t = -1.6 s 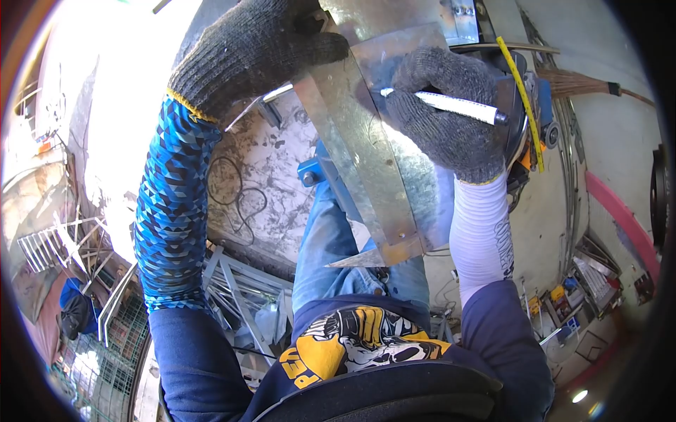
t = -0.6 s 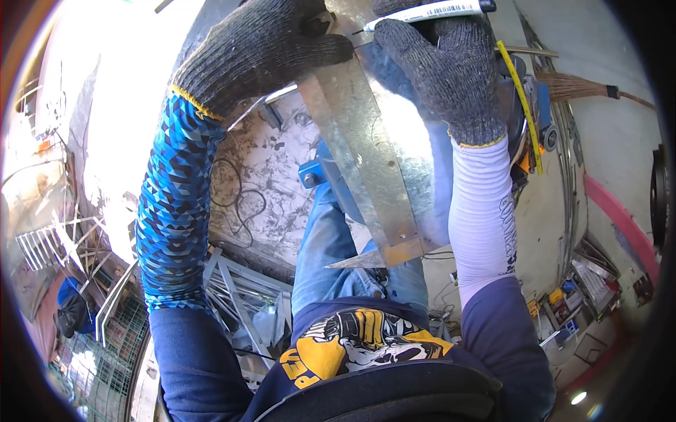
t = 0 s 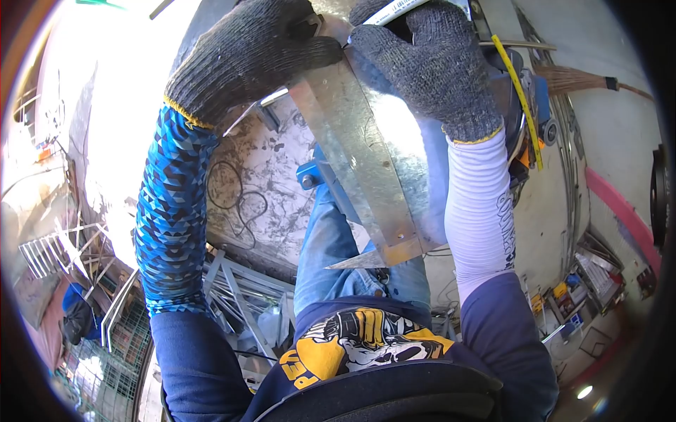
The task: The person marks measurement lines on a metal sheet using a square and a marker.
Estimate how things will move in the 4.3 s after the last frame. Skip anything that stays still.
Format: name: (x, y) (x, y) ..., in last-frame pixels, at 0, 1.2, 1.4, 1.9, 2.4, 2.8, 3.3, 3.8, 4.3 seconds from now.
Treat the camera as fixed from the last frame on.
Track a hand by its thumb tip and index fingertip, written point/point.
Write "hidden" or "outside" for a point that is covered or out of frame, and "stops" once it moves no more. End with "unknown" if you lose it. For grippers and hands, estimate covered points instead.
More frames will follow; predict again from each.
white marker pen with red label: (393, 11) (448, 22) (451, 65) (484, 54) (578, 289) (572, 290) (608, 268) hidden hidden
steel try square with dark handle: (352, 150) (353, 157) (344, 179) (313, 342) outside (420, 361) (475, 346) (550, 387) (481, 408)
bent shiny metal sheet: (401, 142) (402, 142) (381, 138) (377, 163) (454, 310) (481, 322) (530, 305) (607, 350) (557, 378)
left hand: (338, 53)/(307, 36) (330, 50)/(306, 40) (295, 81)/(276, 81) (236, 319)/(228, 296) outside/(323, 421) (393, 411)/(367, 318) (486, 388)/(457, 294) unknown
right hand: (358, 21)/(373, 28) (388, 25)/(388, 6) (424, 37)/(439, 18) (454, 23)/(464, 23) (575, 266)/(586, 260) (564, 282)/(577, 275) (606, 252)/(616, 256) unknown

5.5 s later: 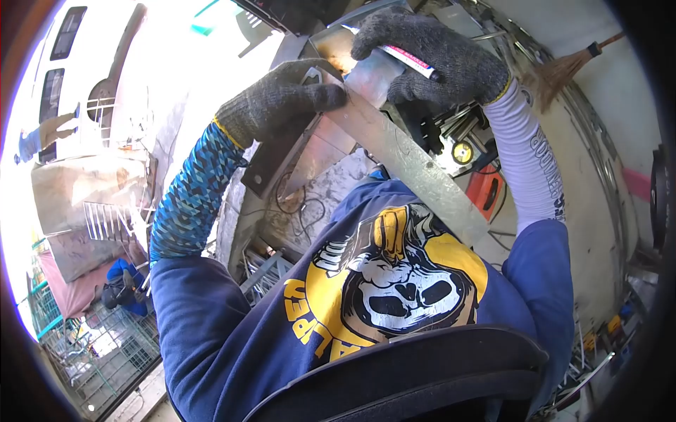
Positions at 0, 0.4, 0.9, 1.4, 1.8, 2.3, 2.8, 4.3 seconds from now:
white marker pen with red label: (406, 58) (405, 67) (410, 73) (434, 39) (429, 46) (434, 70) (427, 71) (429, 68)
steel try square with dark handle: (401, 156) (399, 158) (403, 162) (408, 156) (409, 157) (407, 176) stops
bent shiny metal sheet: (370, 87) (363, 96) (370, 101) (368, 89) (368, 98) (375, 120) (369, 118) (372, 113)
left hand: (341, 98)/(341, 86) (337, 111)/(341, 102) (346, 123)/(348, 113) (340, 118)/(343, 110) (346, 125)/(348, 117) (349, 156)/(342, 132) (341, 153)/(338, 133) (347, 144)/(342, 135)
right hand: (389, 88)/(361, 45) (389, 95)/(360, 54) (397, 95)/(365, 60) (413, 71)/(395, 20) (408, 62)/(393, 30) (415, 98)/(403, 47) (406, 91)/(394, 49) (419, 87)/(399, 45)

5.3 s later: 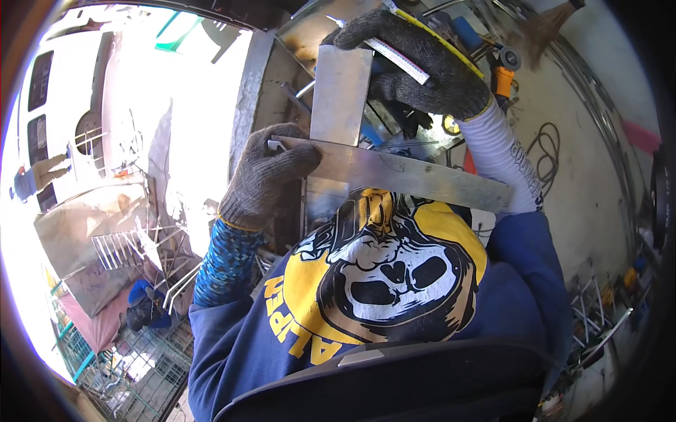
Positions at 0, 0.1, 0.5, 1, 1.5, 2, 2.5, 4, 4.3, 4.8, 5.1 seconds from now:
white marker pen with red label: (392, 56) (391, 57) (390, 58) (457, 24) (387, 147) (384, 150) (418, 148) (369, 110) (358, 112) (384, 71) (393, 63)
steel try square with dark handle: (389, 172) (388, 172) (388, 174) (385, 173) (376, 176) (377, 175) (377, 172) (389, 175) (380, 167) (380, 168) (375, 164)
bent shiny metal sheet: (336, 118) (335, 118) (334, 118) (337, 119) (336, 113) (335, 112) (347, 113) (341, 106) (340, 109) (352, 116) (352, 115)
left hand: (314, 155)/(313, 150) (311, 158)/(307, 136) (312, 152)/(311, 151) (317, 162)/(314, 151) (323, 159)/(323, 149) (324, 157)/(325, 150) (330, 160)/(327, 147) (325, 161)/(327, 158) (332, 159)/(335, 145) (327, 159)/(332, 149) (330, 155)/(335, 141)
right hand: (377, 82)/(348, 38) (377, 77)/(355, 36) (366, 88)/(341, 48) (417, 36)/(376, 12) (369, 161)/(347, 144) (369, 162)/(341, 145) (395, 158)/(354, 129) (383, 144)/(359, 128) (360, 151)/(355, 129) (378, 124)/(361, 107) (372, 102)/(351, 75)

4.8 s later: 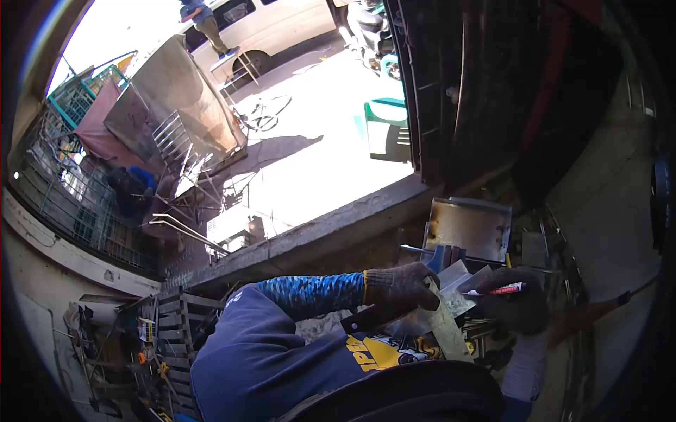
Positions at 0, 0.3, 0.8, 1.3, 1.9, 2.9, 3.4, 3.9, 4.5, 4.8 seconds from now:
white marker pen with red label: (499, 290) (505, 290) (528, 273) (485, 247) (472, 250) hidden hidden (479, 239) (517, 324) (512, 331)
steel try square with dark handle: (446, 329) (444, 326) (445, 325) (432, 315) (420, 310) (499, 264) (422, 288) (448, 298) (463, 287) (466, 286)
bent shiny metal sheet: (459, 295) (459, 295) (466, 290) (439, 271) (431, 274) (459, 279) (483, 273) (461, 276) (482, 269) (482, 269)
left hand: (432, 303)/(430, 301) (434, 303)/(435, 299) (432, 302)/(432, 297) (410, 288)/(414, 288) (406, 292)/(410, 290) (415, 253)/(418, 251) (363, 277)/(367, 278) (395, 296)/(397, 298) (430, 262)/(425, 269) (431, 264)/(423, 272)
right hand: (476, 308)/(477, 296) (483, 298)/(488, 282) (515, 271)/(517, 265) (479, 242)/(471, 236) (461, 245)/(455, 239) (481, 220)/(482, 216) (449, 234)/(452, 232) (471, 236)/(473, 229) (517, 322)/(517, 316) (509, 328)/(511, 321)

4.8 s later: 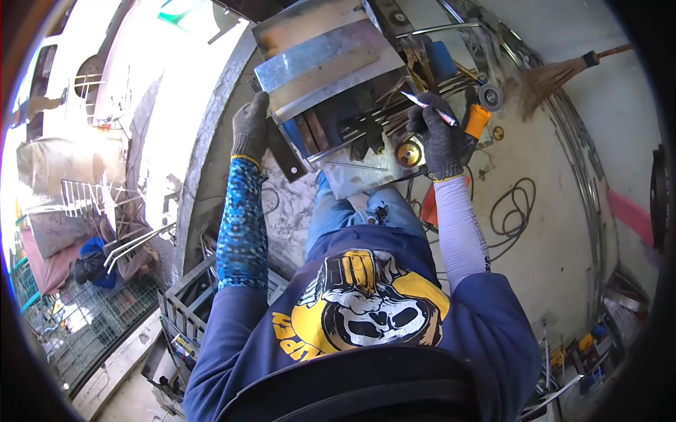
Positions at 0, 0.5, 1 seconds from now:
white marker pen with red label: (433, 110) (433, 111) (393, 124)
steel try square with dark handle: (330, 87) (343, 73) (338, 74)
left hand: (264, 93)/(271, 106) (286, 79)/(266, 88) (328, 144)/(342, 114)
right hand: (424, 108)/(421, 98) (433, 109)/(422, 100) (395, 117)/(388, 115)

